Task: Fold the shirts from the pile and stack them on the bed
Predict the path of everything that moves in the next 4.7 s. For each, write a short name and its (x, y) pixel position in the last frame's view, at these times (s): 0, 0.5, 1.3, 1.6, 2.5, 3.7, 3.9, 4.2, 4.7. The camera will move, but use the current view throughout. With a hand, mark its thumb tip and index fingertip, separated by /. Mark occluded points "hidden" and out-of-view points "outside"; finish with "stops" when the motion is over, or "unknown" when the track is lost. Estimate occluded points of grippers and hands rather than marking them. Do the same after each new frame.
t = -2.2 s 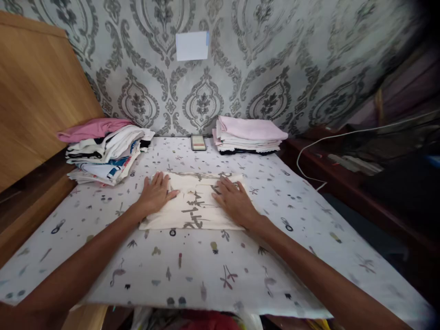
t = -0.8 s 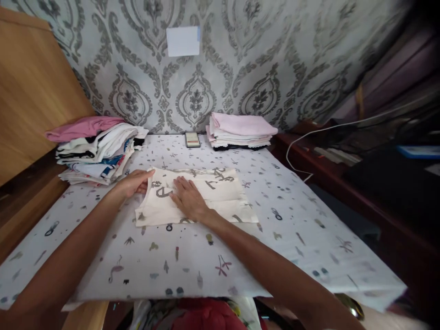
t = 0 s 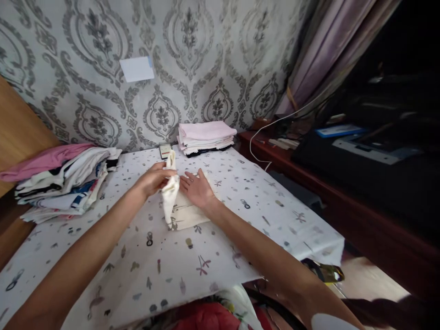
cream shirt with gray lettering: (180, 204) (200, 201) (200, 197) (201, 195) (194, 198) (189, 201) (186, 198) (196, 174) (203, 129)
left hand: (181, 171)/(177, 169) (194, 182)/(191, 173) (193, 195)/(194, 182) (188, 183)/(189, 174) (189, 205)/(180, 187) (170, 196)/(168, 186) (167, 190)/(164, 189) (176, 170)/(170, 161) (186, 132)/(182, 124)
right hand: (200, 167)/(183, 170) (202, 175)/(187, 179) (176, 202)/(182, 183) (175, 206)/(185, 187) (208, 184)/(206, 177) (194, 184)/(193, 180) (193, 182)/(193, 180) (208, 158)/(208, 155) (216, 120)/(217, 117)

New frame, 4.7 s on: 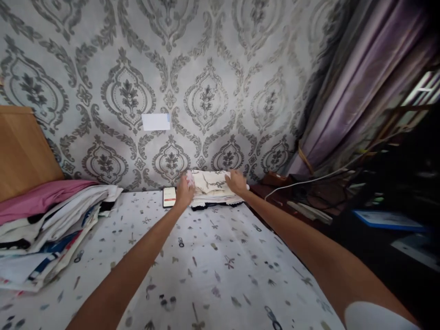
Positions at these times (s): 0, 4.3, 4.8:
left hand: (190, 186)/(188, 176) (50, 321)/(45, 329) (87, 314)/(85, 307)
right hand: (224, 175)/(225, 172) (174, 323)/(170, 301) (219, 287)/(213, 273)

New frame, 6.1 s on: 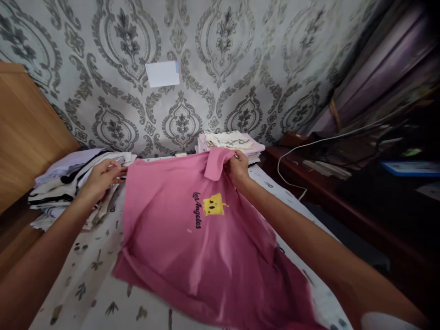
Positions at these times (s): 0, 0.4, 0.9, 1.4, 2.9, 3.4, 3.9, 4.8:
pink smiley-print T-shirt: (201, 231) (201, 233) (207, 234) (210, 227) (215, 244) (207, 237) (209, 247) (205, 241)
left hand: (123, 168)/(120, 168) (148, 194)/(141, 192) (138, 203)/(135, 206) (155, 246)/(156, 234) (116, 285)/(124, 281) (117, 297)/(124, 293) (113, 306)/(115, 316) (141, 195)/(142, 189)
right hand: (223, 157)/(220, 153) (229, 190)/(231, 178) (264, 201)/(269, 206) (280, 221)/(284, 210) outside (307, 286)/(322, 285) unknown

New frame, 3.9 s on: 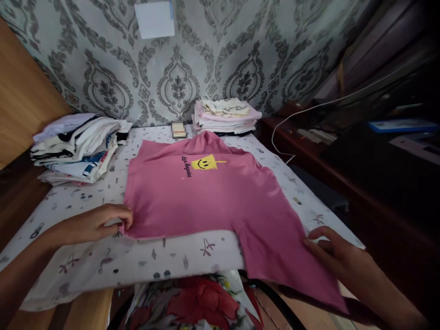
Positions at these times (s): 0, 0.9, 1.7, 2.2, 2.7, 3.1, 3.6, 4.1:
left hand: (120, 225)/(122, 232) (139, 154)/(140, 151) (135, 132)/(135, 133) (136, 138)/(137, 140) (202, 159)/(204, 158) (220, 156)/(221, 151) (225, 149)/(224, 141) (220, 149)/(222, 144)

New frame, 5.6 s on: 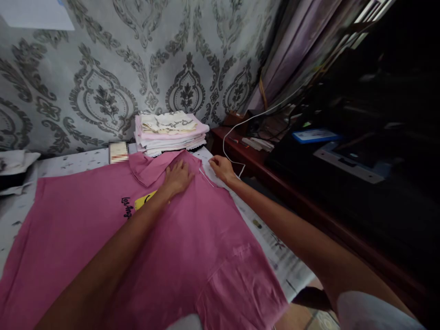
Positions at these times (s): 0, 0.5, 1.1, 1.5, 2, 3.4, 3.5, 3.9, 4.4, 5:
pink smiley-print T-shirt: (141, 232) (141, 232) (141, 232) (142, 231) (142, 231) (153, 232) (151, 233) (148, 232) (140, 248) (145, 244)
left hand: (193, 172)/(188, 164) (205, 189)/(199, 175) (204, 189)/(199, 176) (235, 222)/(236, 206) (240, 232)/(237, 209) (64, 185)/(64, 179) (60, 182)/(60, 174) (56, 177)/(60, 179) (29, 226)/(41, 226) (30, 236)/(44, 236)
right hand: (210, 162)/(208, 166) (221, 191)/(220, 186) (226, 193)/(231, 191) (228, 190)/(229, 187) (231, 185)/(226, 184) unknown

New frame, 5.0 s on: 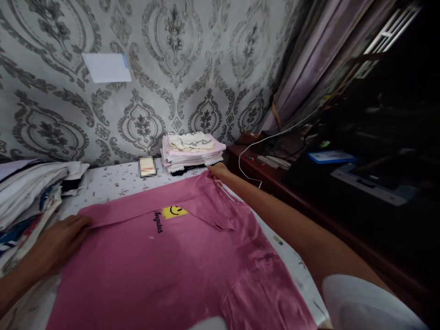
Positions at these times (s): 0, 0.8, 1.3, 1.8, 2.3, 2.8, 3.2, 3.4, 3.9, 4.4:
left hand: (89, 227)/(95, 230) (92, 221)/(94, 218) (88, 205)/(86, 212) (205, 223)/(213, 212) (206, 225)/(205, 228) (205, 234)/(209, 237) (205, 203)/(207, 203) (195, 199)/(192, 187) (195, 205)/(188, 187) (181, 227)/(196, 226)
right hand: (206, 167)/(208, 172) (209, 167)/(209, 171) (208, 172)/(210, 174) (210, 185)/(218, 187) (213, 181)/(220, 185) (211, 173)/(212, 174) (207, 172)/(203, 168) (195, 184)/(194, 176) (210, 177)/(210, 170) (225, 185)/(223, 188)

